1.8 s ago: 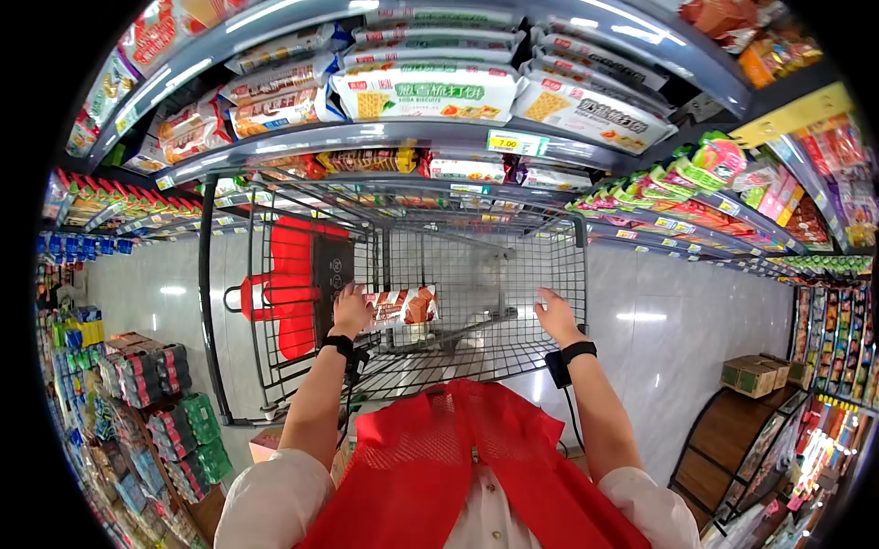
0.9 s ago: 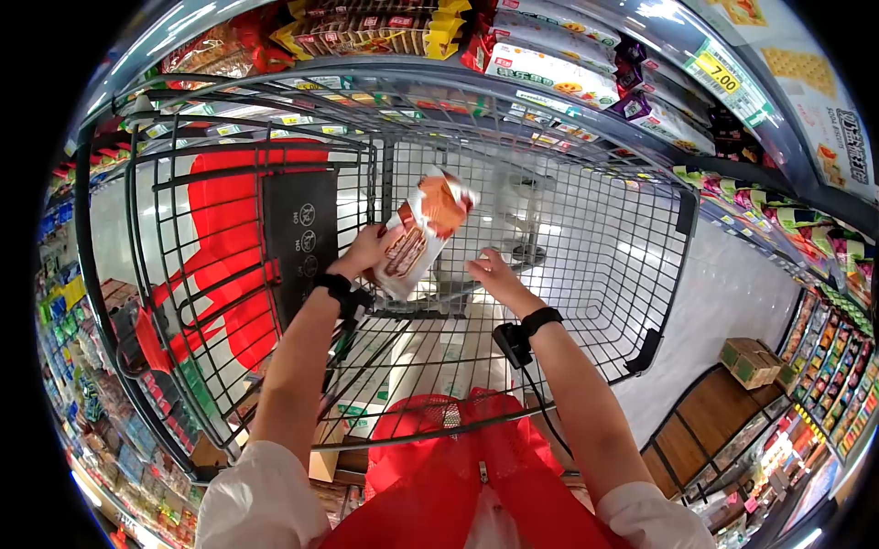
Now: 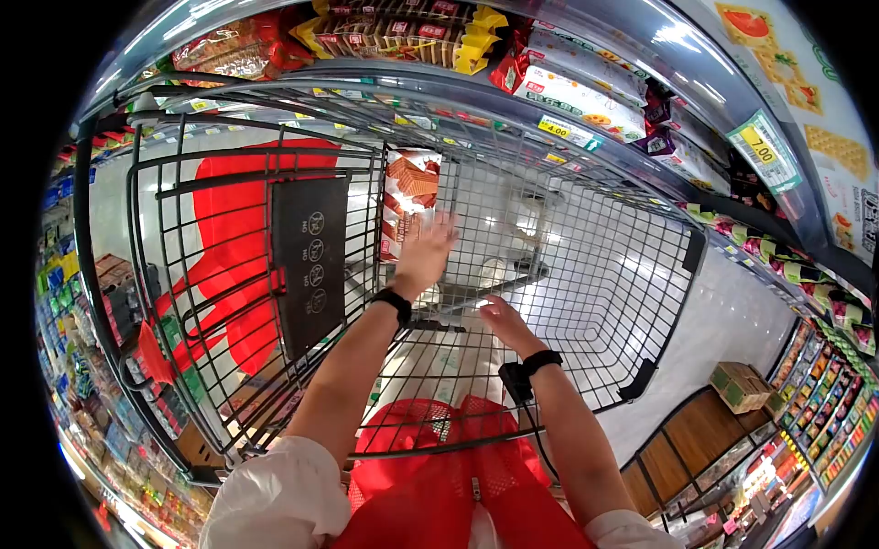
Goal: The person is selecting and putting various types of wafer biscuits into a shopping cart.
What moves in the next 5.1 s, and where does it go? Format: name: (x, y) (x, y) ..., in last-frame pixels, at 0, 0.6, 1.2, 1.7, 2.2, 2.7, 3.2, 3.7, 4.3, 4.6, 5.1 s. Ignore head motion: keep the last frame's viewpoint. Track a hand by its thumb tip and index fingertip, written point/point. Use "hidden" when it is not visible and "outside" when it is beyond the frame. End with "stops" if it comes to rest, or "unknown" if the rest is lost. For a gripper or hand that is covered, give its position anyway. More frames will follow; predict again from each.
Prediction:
brown and white wafer pack: hidden hidden hidden hidden hidden hidden hidden (670, 485) (404, 308) (386, 223) (390, 209)
right hand: (480, 308)/(486, 294) (544, 318)/(549, 300) (671, 420)/(682, 394) (684, 474)/(689, 455) (658, 469)/(659, 455) (687, 463)/(689, 448) unknown

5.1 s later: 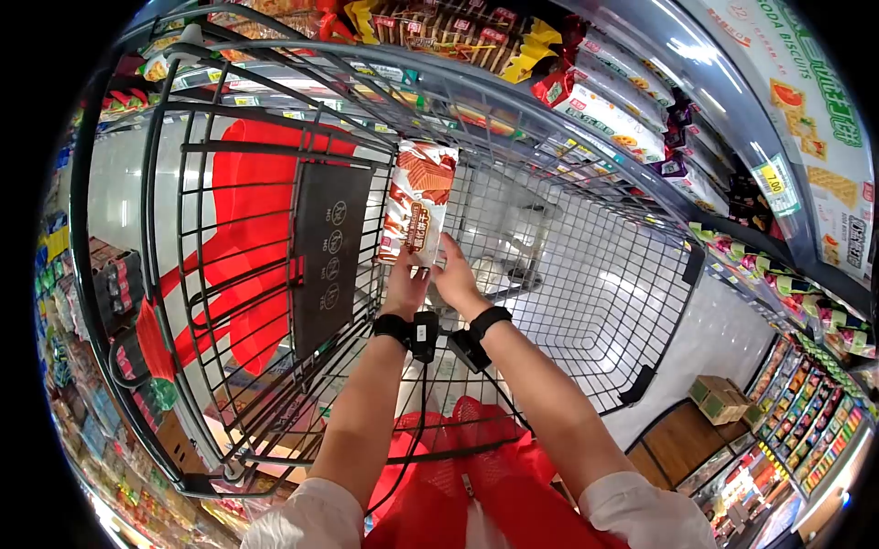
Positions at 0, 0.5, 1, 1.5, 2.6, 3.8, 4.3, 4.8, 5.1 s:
brown and white wafer pack: hidden hidden hidden hidden hidden (722, 473) outside outside outside
left hand: (404, 244)/(411, 242) (406, 242)/(417, 253) (494, 223)/(498, 211) (690, 220)/(683, 180) unknown
right hand: (435, 261)/(444, 227) (529, 254)/(536, 228) unknown

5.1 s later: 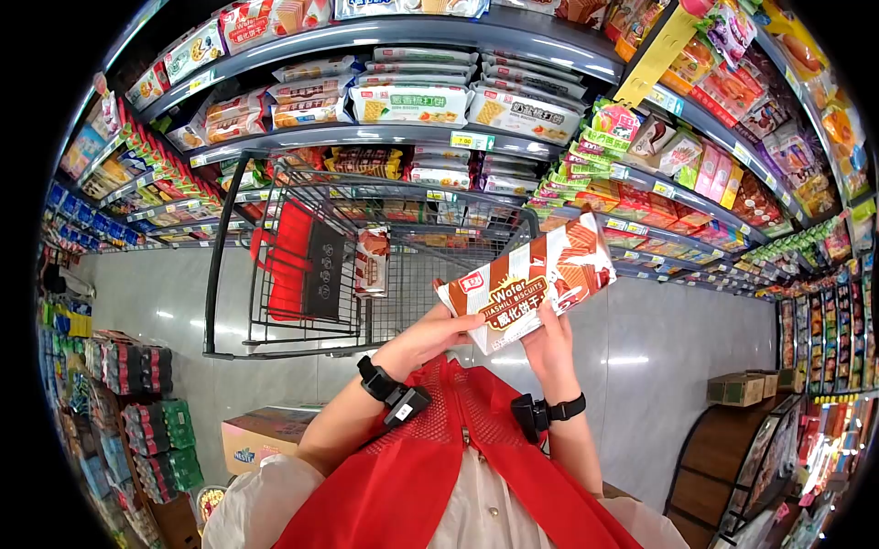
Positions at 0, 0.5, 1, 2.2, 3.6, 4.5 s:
brown and white wafer pack: (371, 262) (371, 262) (371, 262) (385, 252) (399, 304) (448, 264)
brown and white wafer pack: (526, 283) (436, 280) (367, 257) (411, 255) stops
left hand: (476, 308)/(484, 289) (438, 301)/(440, 288) (358, 268)/(368, 278) (396, 278)/(369, 262) (397, 302)/(402, 282) (421, 288)/(431, 272)
right hand: (545, 299)/(541, 278) (473, 279)/(477, 259) (387, 274)/(399, 274) (419, 285)/(424, 273) (415, 304)/(423, 306) (467, 268)/(468, 250)

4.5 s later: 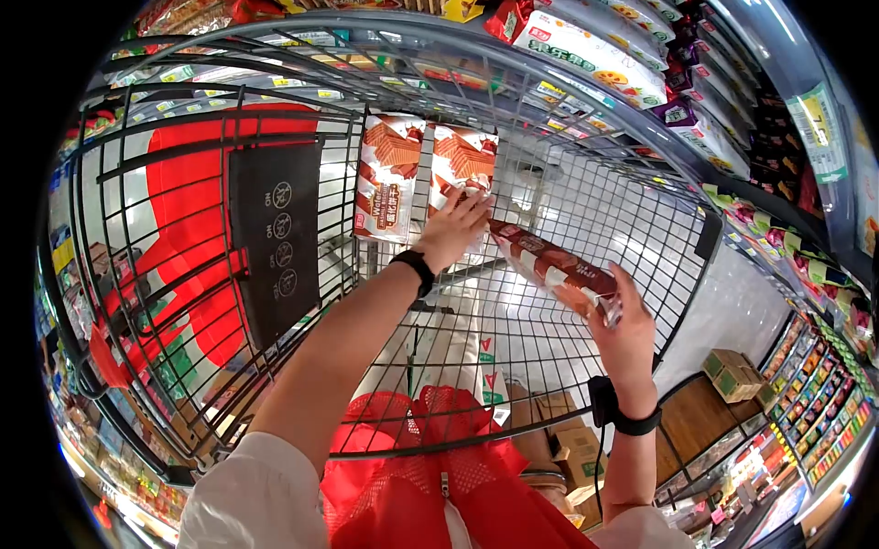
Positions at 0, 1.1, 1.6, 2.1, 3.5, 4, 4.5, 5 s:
brown and white wafer pack: (554, 270) (524, 237) (516, 197) (513, 198) (501, 194) (468, 195) stops
brown and white wafer pack: (461, 178) (461, 178) (461, 178) (461, 178) (445, 178) (401, 189) stops
left hand: (461, 237)/(489, 208) (510, 251)/(501, 250) (489, 217)/(482, 203) (483, 236)/(488, 208) (435, 216)/(427, 175) (405, 235)/(394, 207) (362, 292)/(364, 241) unknown
right hand: (597, 305)/(615, 264) (601, 234)/(625, 199) (513, 225)/(526, 215) (523, 224)/(537, 203) (501, 206)/(517, 175) (517, 260)/(532, 226) (605, 407)/(614, 377) (707, 475)/(715, 449)

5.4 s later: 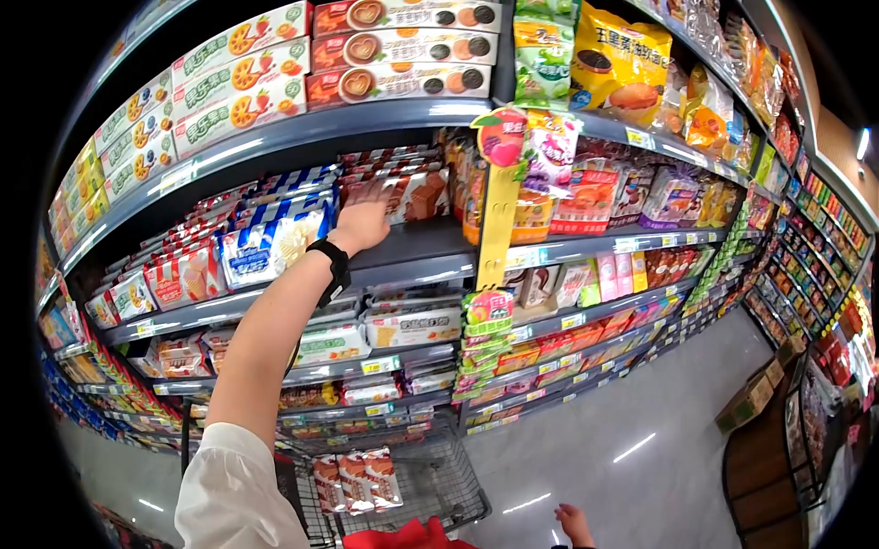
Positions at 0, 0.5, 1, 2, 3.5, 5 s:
brown and white wafer pack: (398, 198) (408, 201) (409, 203) (431, 410) (395, 480) (407, 480)
left hand: (383, 218)/(389, 183) (400, 197)/(398, 187) (388, 208)/(392, 183) (387, 440)/(381, 423) (276, 516)/(280, 513) (305, 506)/(309, 503)
right hand: (556, 507)/(558, 502) (545, 423)/(545, 415) (462, 372)/(458, 350) (445, 403)/(441, 397) (400, 493)/(404, 487) (382, 490)/(381, 490)

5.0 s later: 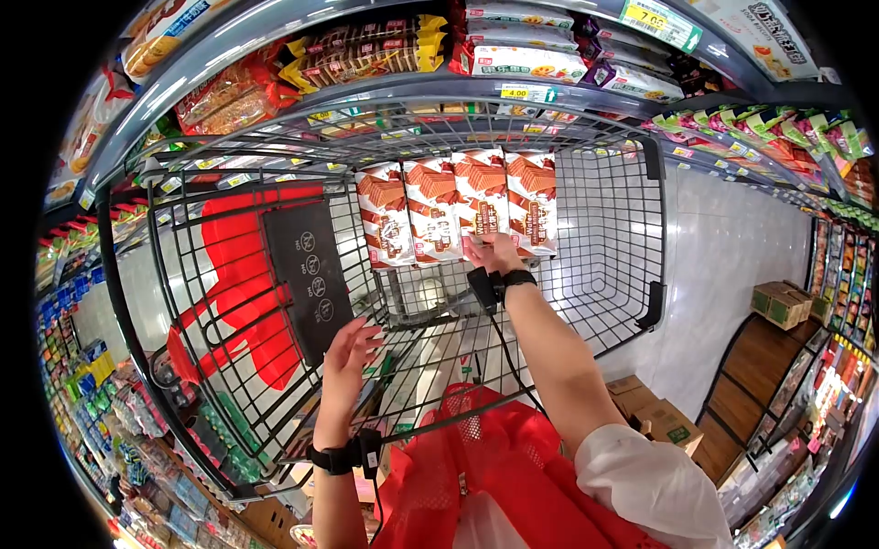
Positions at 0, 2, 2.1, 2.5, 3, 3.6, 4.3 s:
brown and white wafer pack: (482, 203) (489, 228) stops

